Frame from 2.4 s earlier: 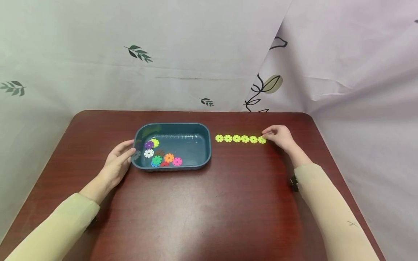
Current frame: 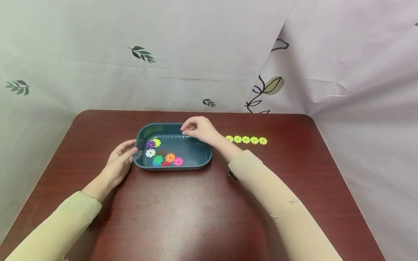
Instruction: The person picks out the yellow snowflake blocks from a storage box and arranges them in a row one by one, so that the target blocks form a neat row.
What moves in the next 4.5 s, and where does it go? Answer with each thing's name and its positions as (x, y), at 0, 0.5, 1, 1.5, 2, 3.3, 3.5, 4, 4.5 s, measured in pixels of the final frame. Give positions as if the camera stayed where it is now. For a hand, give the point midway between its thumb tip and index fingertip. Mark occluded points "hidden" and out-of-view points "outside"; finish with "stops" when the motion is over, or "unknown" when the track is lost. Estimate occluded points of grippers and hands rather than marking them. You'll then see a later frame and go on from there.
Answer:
yellow snowflake block: (156, 143) (156, 143) (156, 143) (157, 144) (156, 146) (156, 146) (156, 146) (159, 144) (170, 140)
right hand: (178, 131) (164, 139) (153, 143) (150, 143) (149, 147) (150, 147) (151, 145) (154, 142) (165, 137)

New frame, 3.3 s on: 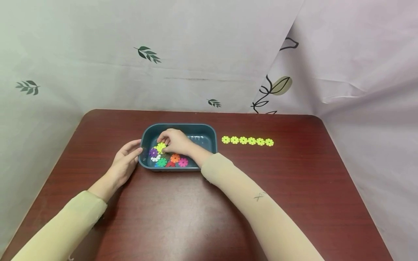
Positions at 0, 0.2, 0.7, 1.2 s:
yellow snowflake block: (161, 146) (161, 146) (164, 144) (175, 141)
right hand: (155, 147) (156, 145) (159, 142) (170, 138)

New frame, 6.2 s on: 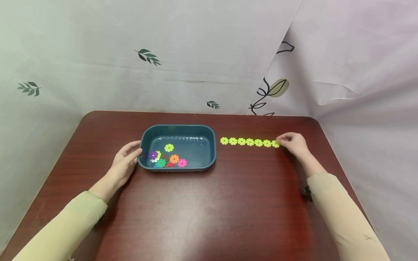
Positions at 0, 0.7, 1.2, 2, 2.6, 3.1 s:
right hand: (276, 141) (277, 136) (267, 132) (243, 130) (219, 131) (201, 128)

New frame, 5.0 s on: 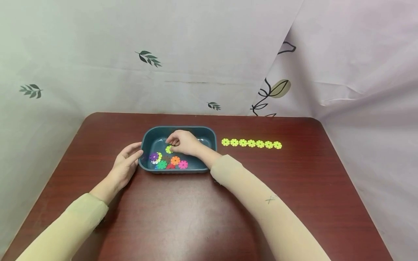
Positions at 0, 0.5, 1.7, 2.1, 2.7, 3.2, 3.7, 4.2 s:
yellow snowflake block: (170, 149) (170, 149) (171, 150) (171, 151) (171, 152) (174, 142) (183, 137) (198, 128)
right hand: (163, 147) (162, 148) (163, 152) (164, 152) (164, 151) (167, 141) (177, 133) (194, 125)

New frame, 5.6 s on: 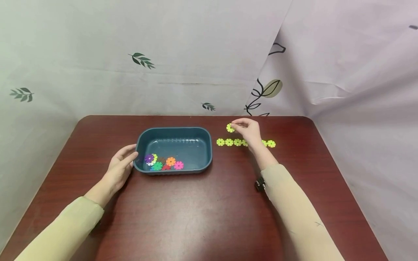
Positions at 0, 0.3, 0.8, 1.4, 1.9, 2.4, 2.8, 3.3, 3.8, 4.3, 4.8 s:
yellow snowflake block: (231, 128) (239, 129) (252, 131) (265, 133) (275, 136) (279, 141) stops
right hand: (229, 123) (238, 124) (252, 126) (267, 129) (277, 132) (280, 137) (280, 140) (280, 141) (280, 141) (280, 140) (276, 136)

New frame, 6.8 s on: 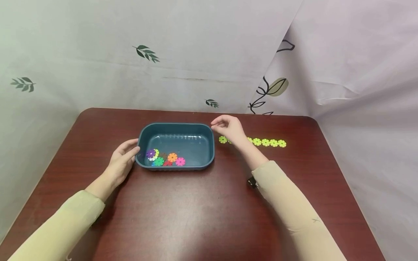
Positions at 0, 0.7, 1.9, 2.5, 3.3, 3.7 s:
right hand: (209, 126) (180, 134) (152, 148) (148, 152) (147, 154) (149, 151)

